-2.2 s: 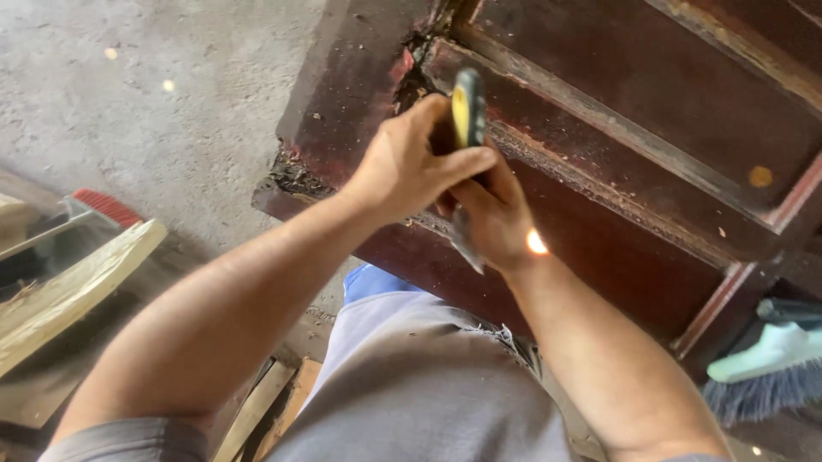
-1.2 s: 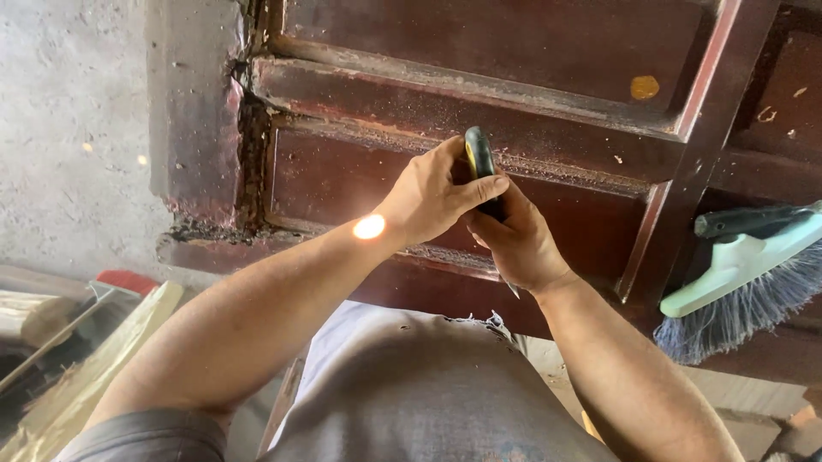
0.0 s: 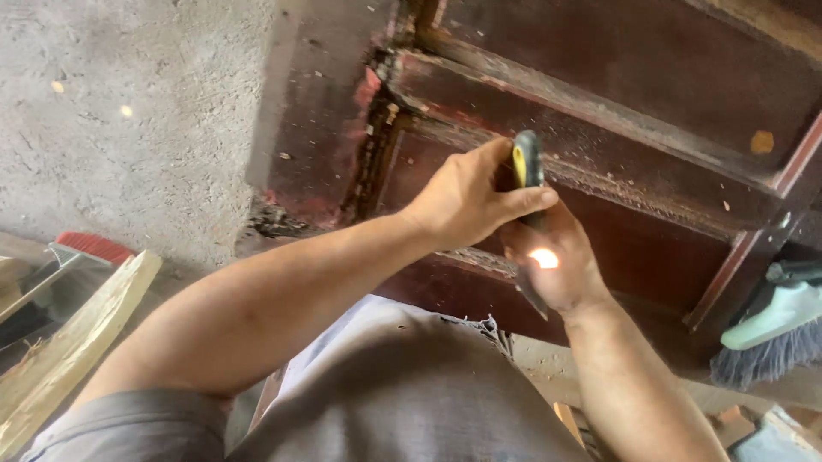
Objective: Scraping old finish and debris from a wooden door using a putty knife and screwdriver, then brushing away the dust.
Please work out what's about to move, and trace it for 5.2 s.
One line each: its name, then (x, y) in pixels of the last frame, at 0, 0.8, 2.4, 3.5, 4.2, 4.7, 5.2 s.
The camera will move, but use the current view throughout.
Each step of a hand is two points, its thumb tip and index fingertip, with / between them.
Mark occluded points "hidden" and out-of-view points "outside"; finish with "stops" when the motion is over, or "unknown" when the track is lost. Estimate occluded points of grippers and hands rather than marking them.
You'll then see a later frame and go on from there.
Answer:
putty knife with black and yellow handle: (532, 218) (448, 239) (409, 232) (413, 230) (417, 233) (407, 241) (412, 241)
left hand: (552, 199)/(518, 180) (445, 238)/(442, 215) (378, 245)/(406, 226) (389, 236)/(411, 222) (391, 242)/(411, 224) (386, 242)/(400, 235) (384, 240)/(396, 237)
right hand: (505, 218)/(503, 230) (437, 267)/(432, 191) (595, 260)/(617, 245) (599, 261)/(622, 245) (600, 263)/(622, 247) (473, 281)/(479, 263) (480, 262)/(479, 259)

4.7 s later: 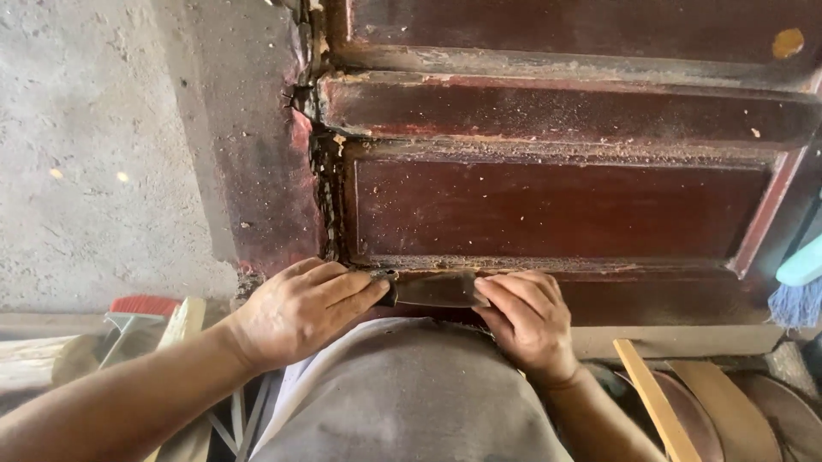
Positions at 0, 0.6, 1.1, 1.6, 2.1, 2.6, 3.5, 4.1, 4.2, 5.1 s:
putty knife with black and yellow handle: (396, 287) (400, 287) (420, 286) (400, 285) (404, 281) (407, 281) (401, 275) (400, 276) (410, 277) (612, 305)
left hand: (369, 305)/(383, 290) (368, 301)/(381, 291) (376, 309)/(406, 274) (361, 301)/(394, 277) (375, 289)/(389, 277) (354, 279)/(390, 262) (357, 282)/(387, 263) (356, 284)/(383, 263) (365, 282)/(387, 260) (539, 369)/(542, 335)
right hand: (479, 304)/(480, 285) (481, 285)/(479, 283) (495, 286)/(496, 282) (479, 285)/(480, 279) (486, 282)/(481, 283) (483, 285)/(484, 281) (480, 280)/(477, 277) (490, 285)/(485, 278) (509, 289)/(516, 273) (646, 324)/(633, 301)

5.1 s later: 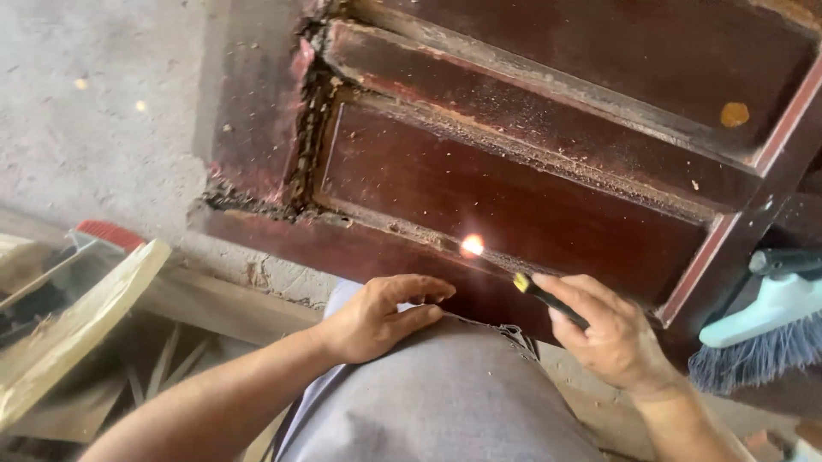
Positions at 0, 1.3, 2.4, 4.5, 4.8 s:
putty knife with black and yellow handle: (524, 284) (526, 274) (533, 276) (467, 328) (327, 394)
left hand: (439, 311)/(453, 289) (395, 252)/(381, 227) (390, 249)/(377, 226) (381, 387)/(371, 339) (345, 399)/(357, 339)
right hand: (550, 311)/(540, 279) (554, 296)/(539, 268) (555, 287)/(541, 265) (490, 381)/(479, 324) outside/(354, 417)

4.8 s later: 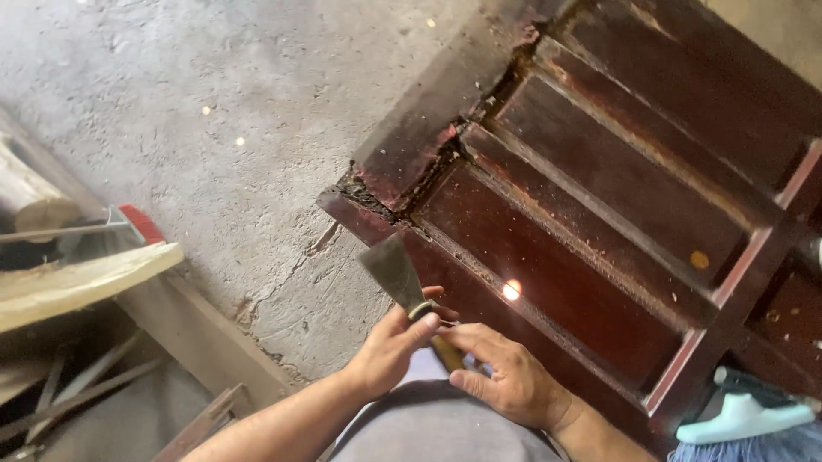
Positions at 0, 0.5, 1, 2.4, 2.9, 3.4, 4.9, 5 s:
putty knife with black and yellow handle: (420, 311) (524, 288) (678, 244) (568, 91) (572, 110) (597, 114) (633, 126) (646, 130)
left hand: (432, 318)/(441, 292) (531, 327)/(519, 280) (664, 256)/(675, 234) (549, 116)/(556, 94) (556, 132)/(569, 106) (602, 111)/(585, 114) (628, 117)/(623, 134) (645, 124)/(634, 138)
right hand: (452, 376)/(434, 334) (571, 331)/(558, 313) (701, 257)/(691, 247) (571, 69)/(571, 79) (568, 110)/(564, 102) (599, 118)/(589, 112) (645, 133)/(630, 119) (661, 138)/(647, 126)

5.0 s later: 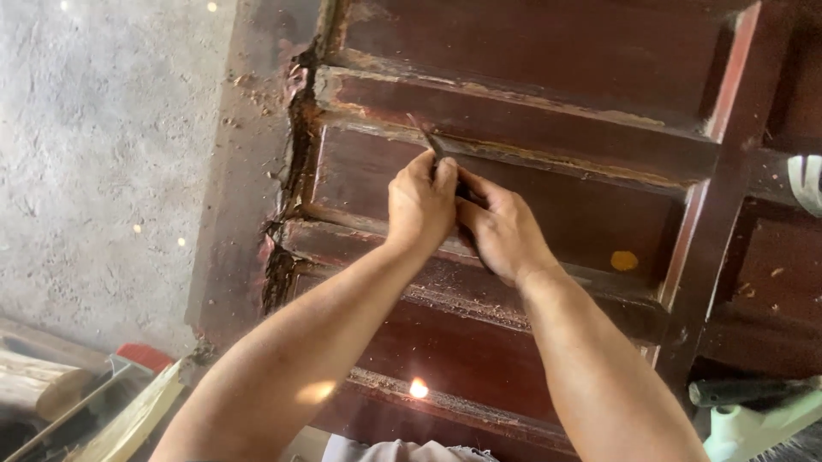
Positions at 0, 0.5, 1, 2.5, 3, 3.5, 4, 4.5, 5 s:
putty knife with black and yellow handle: (448, 176) (545, 244) (403, 173) (508, 210) (472, 208) (514, 231) (546, 234) (482, 203) (466, 214)
left hand: (449, 161)/(454, 171) (559, 221)/(546, 193) (402, 162)/(410, 174) (519, 192)/(509, 173) (474, 183)/(473, 182) (523, 206)/(507, 179) (553, 214)/(546, 214) (487, 180)/(489, 182) (465, 198)/(461, 205)
right hand: (449, 206)/(442, 175) (545, 263)/(525, 267) (400, 197)/(399, 173) (498, 226)/(484, 220) (470, 224)/(462, 195) (511, 241)/(493, 242) (537, 251)/(526, 237) (482, 217)/(477, 193) (452, 238)/(461, 204)

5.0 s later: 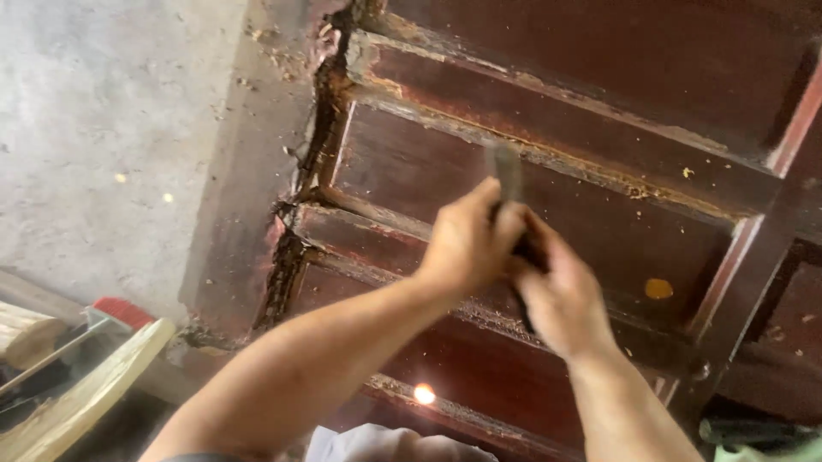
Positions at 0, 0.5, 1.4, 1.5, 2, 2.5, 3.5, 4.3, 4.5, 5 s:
putty knife with black and yellow handle: (516, 228) (435, 172) (651, 275) (680, 286) (700, 272) (539, 217) (319, 450) (87, 459) (64, 444) (2, 412)
left hand: (516, 209)/(507, 215) (434, 158)/(437, 164) (657, 254)/(642, 251) (704, 278)/(691, 250) (739, 275)/(728, 237) (572, 215)/(565, 180) outside/(346, 440) outside/(101, 437) outside/(83, 421) outside/(19, 413)
right hand: (503, 257)/(510, 215) (441, 214)/(435, 170) (631, 313)/(614, 284) (652, 327)/(653, 289) (663, 287)/(686, 250) (503, 234)/(531, 194) (511, 340)/(534, 299) (459, 305)/(481, 298) (385, 308)/(433, 283) (361, 294)/(415, 274)

